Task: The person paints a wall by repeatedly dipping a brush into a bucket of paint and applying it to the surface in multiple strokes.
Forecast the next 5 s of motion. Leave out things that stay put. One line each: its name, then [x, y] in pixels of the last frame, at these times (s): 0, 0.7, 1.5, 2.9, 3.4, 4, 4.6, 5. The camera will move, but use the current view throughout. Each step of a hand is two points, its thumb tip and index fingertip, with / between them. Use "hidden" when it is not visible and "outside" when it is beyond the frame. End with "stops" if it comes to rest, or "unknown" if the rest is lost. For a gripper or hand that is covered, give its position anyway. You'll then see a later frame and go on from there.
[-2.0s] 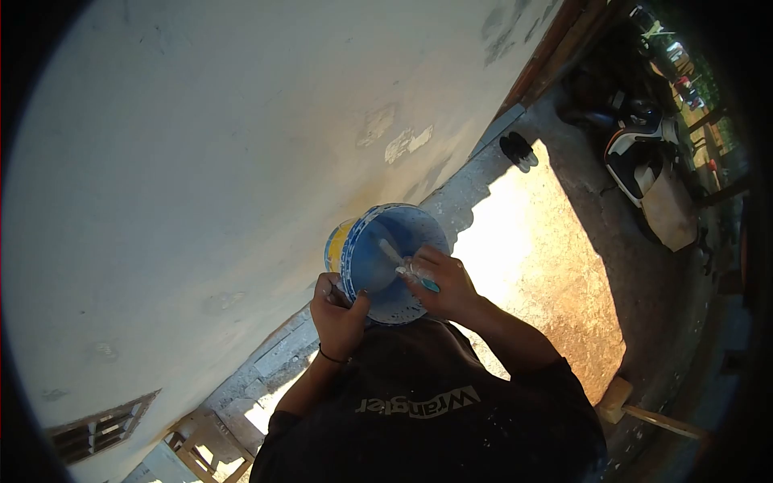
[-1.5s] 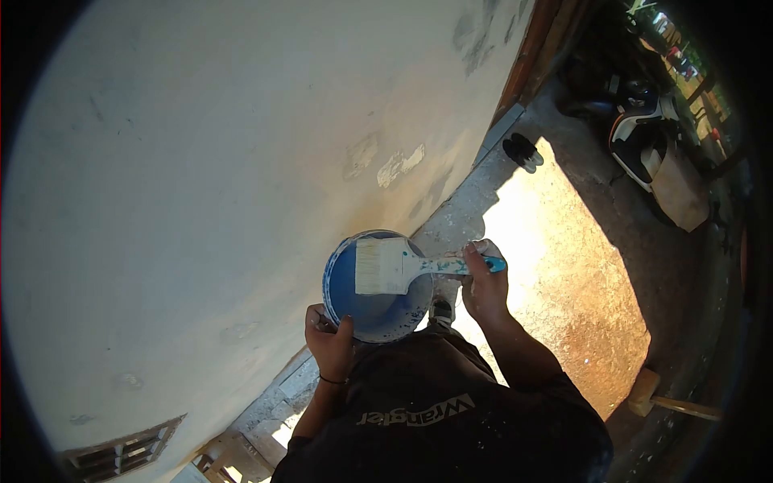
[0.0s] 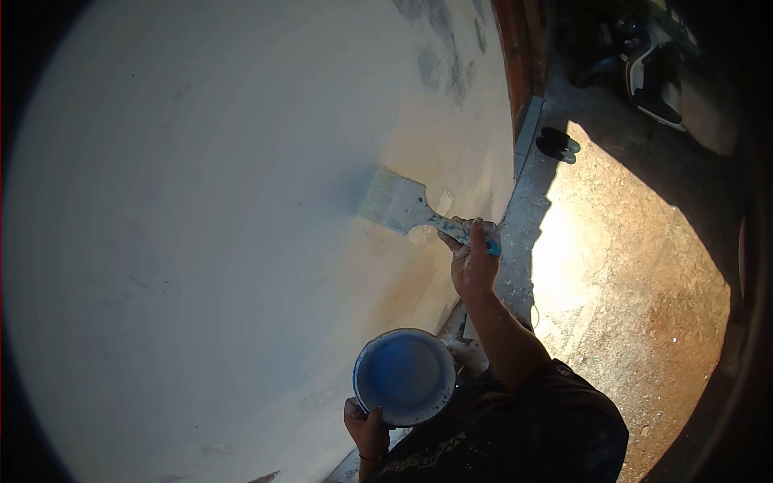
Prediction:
blue paint bucket: [403, 377] [417, 348] [420, 334] [422, 342] [392, 369] [391, 387] [394, 384] [407, 375]
wide paintbrush with teal handle: [420, 211] [465, 315] [427, 329] [433, 349] [446, 236] [426, 234] [411, 201] [427, 242]
left hand: [378, 405]/[367, 402] [383, 376]/[369, 372] [401, 366]/[384, 358] [405, 370]/[393, 368] [371, 400]/[360, 398] [366, 413]/[355, 409] [368, 414]/[358, 408] [379, 405]/[370, 400]
right hand: [477, 223]/[472, 220] [521, 271]/[521, 277] [415, 322]/[426, 315] [438, 355]/[444, 346] [519, 240]/[502, 244] [489, 247]/[471, 244] [490, 203]/[470, 209] [494, 224]/[476, 234]

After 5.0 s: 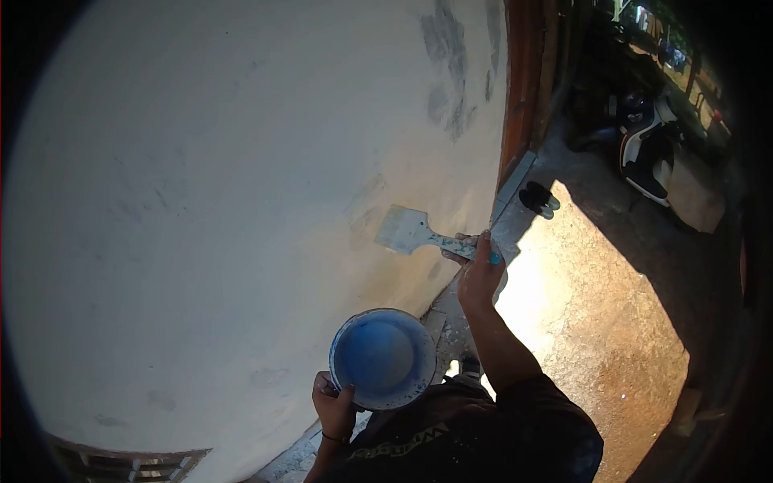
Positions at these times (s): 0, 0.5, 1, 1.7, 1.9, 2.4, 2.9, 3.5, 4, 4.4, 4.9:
blue paint bucket: [383, 359] [395, 346] [405, 339] [407, 327] [406, 324] [401, 317] [390, 321] [418, 318] [438, 304] [478, 277] [502, 271]
wide paintbrush with teal handle: [428, 237] [438, 324] [418, 332] [420, 325] [422, 328] [420, 301] [433, 178] [432, 164] [482, 162] [521, 249] [522, 265]
left hand: [351, 385]/[342, 379] [369, 372]/[355, 368] [389, 367]/[374, 361] [389, 354]/[375, 350] [386, 350]/[372, 346] [380, 344]/[367, 341] [365, 352]/[353, 348] [400, 347]/[386, 344] [424, 333]/[408, 329] [457, 301]/[444, 296] [470, 293]/[464, 281]
right hand: [486, 232]/[470, 238] [468, 302]/[483, 296] [415, 351]/[423, 334] [428, 311]/[426, 311] [430, 311]/[429, 311] [442, 278]/[438, 286] [495, 175]/[475, 177] [492, 166]/[472, 162] [539, 162]/[518, 160] [558, 214]/[546, 228] [513, 273]/[520, 263]

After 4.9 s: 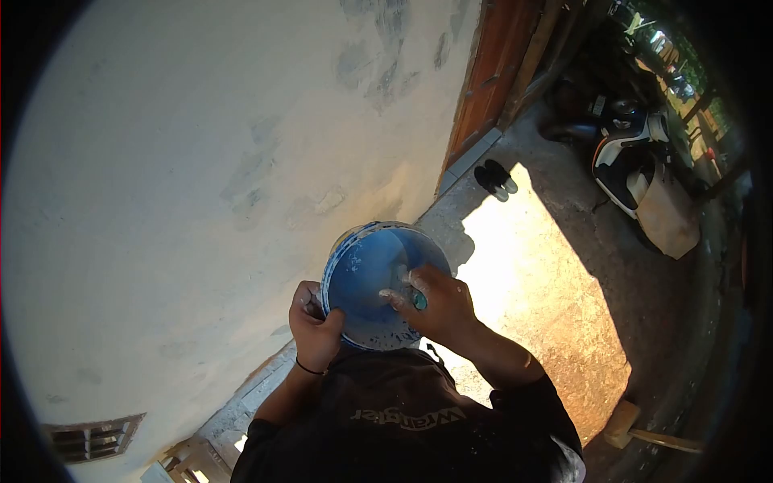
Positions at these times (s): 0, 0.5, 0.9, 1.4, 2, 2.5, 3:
blue paint bucket: [384, 285] [349, 263] [416, 290] [448, 358] outside outside outside
wide paintbrush with teal handle: [407, 285] [370, 274] [441, 278] [466, 342] [442, 474] outside outside
left hand: [337, 307]/[329, 293] [320, 300]/[304, 287] [415, 330]/[397, 330] [456, 388]/[441, 395] outside outside outside
right hand: [390, 295]/[408, 281] [368, 290]/[382, 267] [445, 283]/[449, 233] [468, 340]/[460, 322] [437, 476]/[435, 467] outside outside

